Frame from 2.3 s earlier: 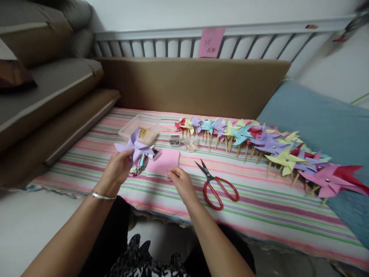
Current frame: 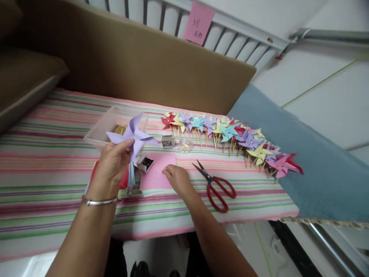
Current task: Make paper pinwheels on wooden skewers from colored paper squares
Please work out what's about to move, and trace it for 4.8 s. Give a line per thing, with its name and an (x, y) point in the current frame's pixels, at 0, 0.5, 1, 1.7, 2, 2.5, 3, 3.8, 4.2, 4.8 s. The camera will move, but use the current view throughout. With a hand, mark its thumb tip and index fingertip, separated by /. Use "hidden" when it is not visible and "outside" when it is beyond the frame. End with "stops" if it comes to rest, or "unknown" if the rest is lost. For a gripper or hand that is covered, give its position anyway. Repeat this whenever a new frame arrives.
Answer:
purple paper pinwheel: (133, 137) (141, 141) (141, 141) (163, 155) (166, 157) (170, 160) (169, 159) (169, 160) (169, 162) (171, 163)
small metal pin: hidden (165, 172) hidden hidden hidden hidden hidden (174, 163) (174, 164) hidden
left hand: (135, 139)/(130, 137) (144, 143)/(138, 144) (144, 142)/(138, 142) (165, 155)/(160, 154) (169, 158)/(164, 156) (174, 161)/(170, 157) (174, 161)/(171, 159) (174, 162)/(171, 160) (174, 163)/(171, 161) (178, 166)/(175, 160)
right hand: (165, 171)/(164, 174) (169, 169)/(165, 171) (164, 170)/(159, 169) (182, 160)/(181, 159) (179, 162)/(177, 164) (175, 163)/(173, 164) (175, 164)/(173, 164) (175, 164)/(173, 165) (176, 165)/(175, 166) (177, 165)/(178, 167)

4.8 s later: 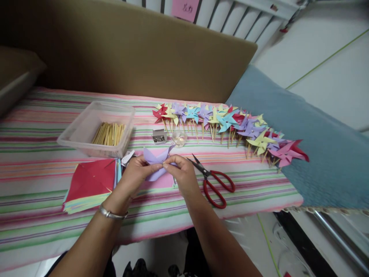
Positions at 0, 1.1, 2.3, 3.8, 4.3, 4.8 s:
purple paper pinwheel: (157, 162) (157, 164) (157, 163) (78, 224) (91, 178) (96, 159)
left hand: (165, 165)/(162, 158) (165, 166)/(162, 162) (165, 165)/(161, 162) (74, 228)/(79, 221) unknown
right hand: (164, 164)/(165, 165) (163, 166)/(165, 166) (163, 165)/(164, 165) (88, 123)/(92, 133) unknown

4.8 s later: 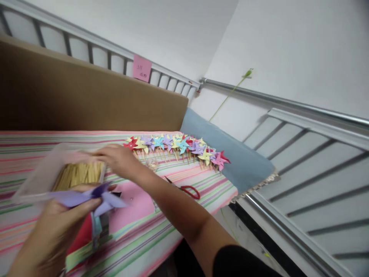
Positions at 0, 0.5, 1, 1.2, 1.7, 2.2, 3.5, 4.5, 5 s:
purple paper pinwheel: (92, 199) (148, 195) (146, 189) stops
wooden skewer: (95, 158) (153, 177) (148, 181) stops
left hand: (111, 198)/(109, 192) (150, 195)/(149, 196) (146, 189)/(147, 188) (144, 188)/(146, 187) stops
right hand: (98, 157)/(94, 161) (154, 179)/(155, 182) (150, 185)/(148, 183) (149, 188)/(147, 186) stops

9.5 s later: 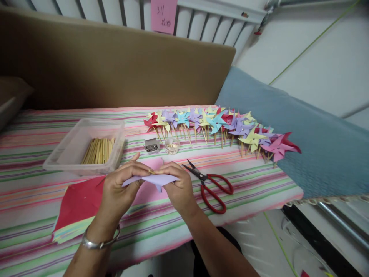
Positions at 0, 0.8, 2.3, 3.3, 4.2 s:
purple paper pinwheel: (153, 180) (142, 167) (143, 153) (144, 148) (136, 153)
wooden skewer: hidden (162, 174) (153, 175) (156, 178) (151, 180)
small metal pin: hidden (145, 164) (143, 153) (144, 148) (136, 153)
left hand: (146, 176)/(150, 178) (140, 167)/(133, 165) unknown
right hand: (161, 176)/(153, 175) (161, 174)/(155, 174) (156, 182)/(158, 187) (157, 180)/(158, 182) (151, 186)/(153, 187)

